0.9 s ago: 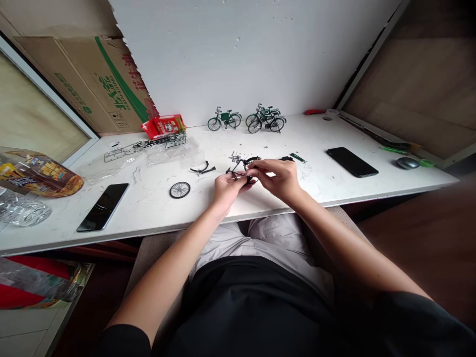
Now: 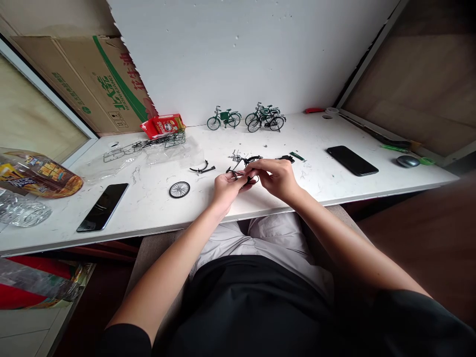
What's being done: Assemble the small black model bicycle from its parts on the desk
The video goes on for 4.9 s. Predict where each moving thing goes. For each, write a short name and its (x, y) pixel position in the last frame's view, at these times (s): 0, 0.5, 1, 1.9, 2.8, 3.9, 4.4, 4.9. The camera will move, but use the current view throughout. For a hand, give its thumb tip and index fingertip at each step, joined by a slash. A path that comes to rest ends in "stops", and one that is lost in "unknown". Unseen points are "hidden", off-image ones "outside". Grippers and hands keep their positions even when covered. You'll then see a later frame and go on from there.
right hand: (259, 168)/(246, 173) (258, 166)/(248, 171) (262, 170)/(248, 174) (250, 169)/(241, 165) (261, 166)/(247, 171) (250, 170)/(243, 162) (249, 166)/(249, 165) (250, 166)/(252, 163)

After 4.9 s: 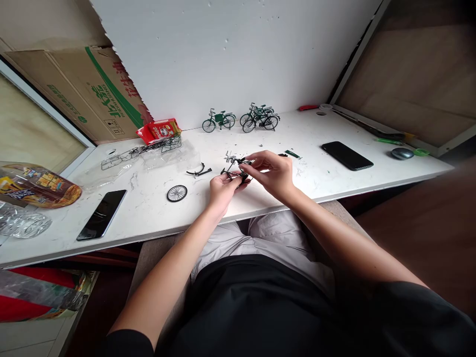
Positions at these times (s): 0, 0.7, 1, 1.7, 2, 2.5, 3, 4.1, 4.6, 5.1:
right hand: (243, 167)/(246, 164) (245, 166)/(243, 163) (245, 166)/(242, 165) (256, 168)/(241, 172) (249, 167)/(241, 170) (244, 170)/(239, 172) (259, 169)/(242, 172) (244, 170)/(238, 169) stops

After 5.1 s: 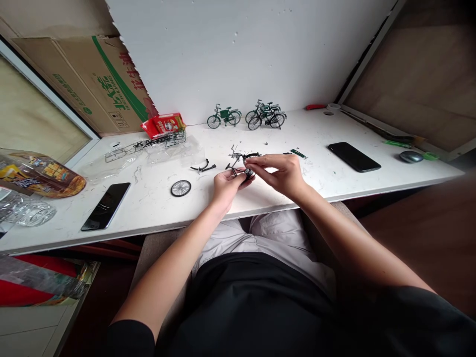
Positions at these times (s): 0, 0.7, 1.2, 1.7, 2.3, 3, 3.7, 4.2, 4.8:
partly assembled black model bicycle: (240, 165) (241, 164) (233, 156) stops
left hand: (251, 171)/(246, 171) (249, 171)/(243, 171) (244, 166)/(235, 161) (242, 167)/(234, 158) (240, 165)/(236, 160) stops
right hand: (251, 166)/(245, 164) (249, 168)/(255, 170) (256, 167)/(248, 164) (255, 171)/(246, 168) (256, 169)/(249, 165) (255, 167)/(250, 165) (255, 169)/(251, 168) (252, 167)/(254, 173) (252, 165)/(252, 169)

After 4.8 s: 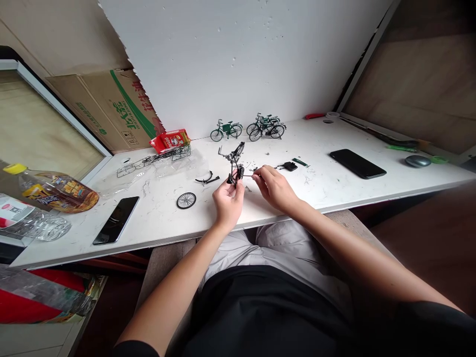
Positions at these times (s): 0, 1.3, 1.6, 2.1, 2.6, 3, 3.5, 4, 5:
right hand: (254, 177)/(254, 180) (258, 174)/(256, 176) (258, 174)/(255, 176) (262, 176)/(250, 177) (265, 181)/(252, 183) (265, 179)/(249, 180) (263, 174)/(256, 171) (273, 176)/(253, 177) (274, 182)/(255, 179)

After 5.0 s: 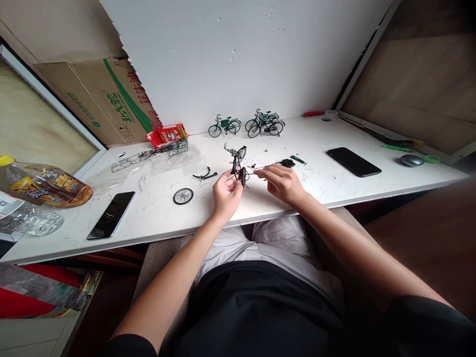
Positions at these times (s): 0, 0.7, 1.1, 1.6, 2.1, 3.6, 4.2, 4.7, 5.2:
right hand: (272, 178)/(252, 175) (262, 174)/(259, 177) (259, 171)/(256, 173) (258, 175)/(254, 174) (259, 174)/(257, 178) (260, 174)/(257, 173) (257, 174)/(256, 179) (257, 170)/(258, 182) (257, 169)/(259, 178)

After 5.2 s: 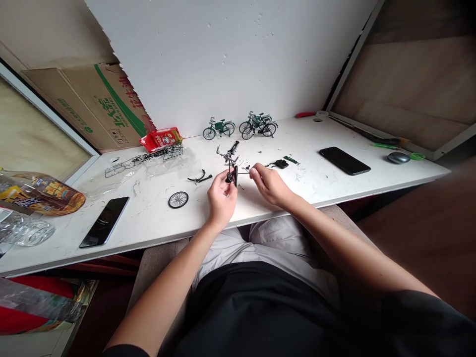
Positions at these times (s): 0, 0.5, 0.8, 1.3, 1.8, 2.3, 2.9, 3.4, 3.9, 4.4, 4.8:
partly assembled black model bicycle: (231, 165) (232, 165) (234, 165) (228, 165) (240, 166) (237, 168) (242, 172) (237, 173) (229, 171) stops
small thin screwdriver: (245, 173) (246, 174) (246, 174) (253, 170) (266, 156) (262, 158) (261, 159) (260, 159) stops
left hand: (235, 182)/(232, 170) (235, 182)/(231, 171) (236, 182)/(233, 171) (236, 179)/(228, 169) (243, 185)/(238, 172) (246, 182)/(237, 174) (242, 182)/(237, 177) (241, 179)/(237, 180) (239, 177)/(230, 175) (238, 178)/(229, 174) (241, 179)/(237, 172)
right hand: (250, 170)/(252, 180) (253, 176)/(251, 180) (251, 174)/(256, 186) (255, 165)/(258, 180) (249, 170)/(265, 172) (247, 171)/(263, 173) (246, 170)/(263, 173) (245, 168)/(262, 174) (241, 176)/(260, 178) stops

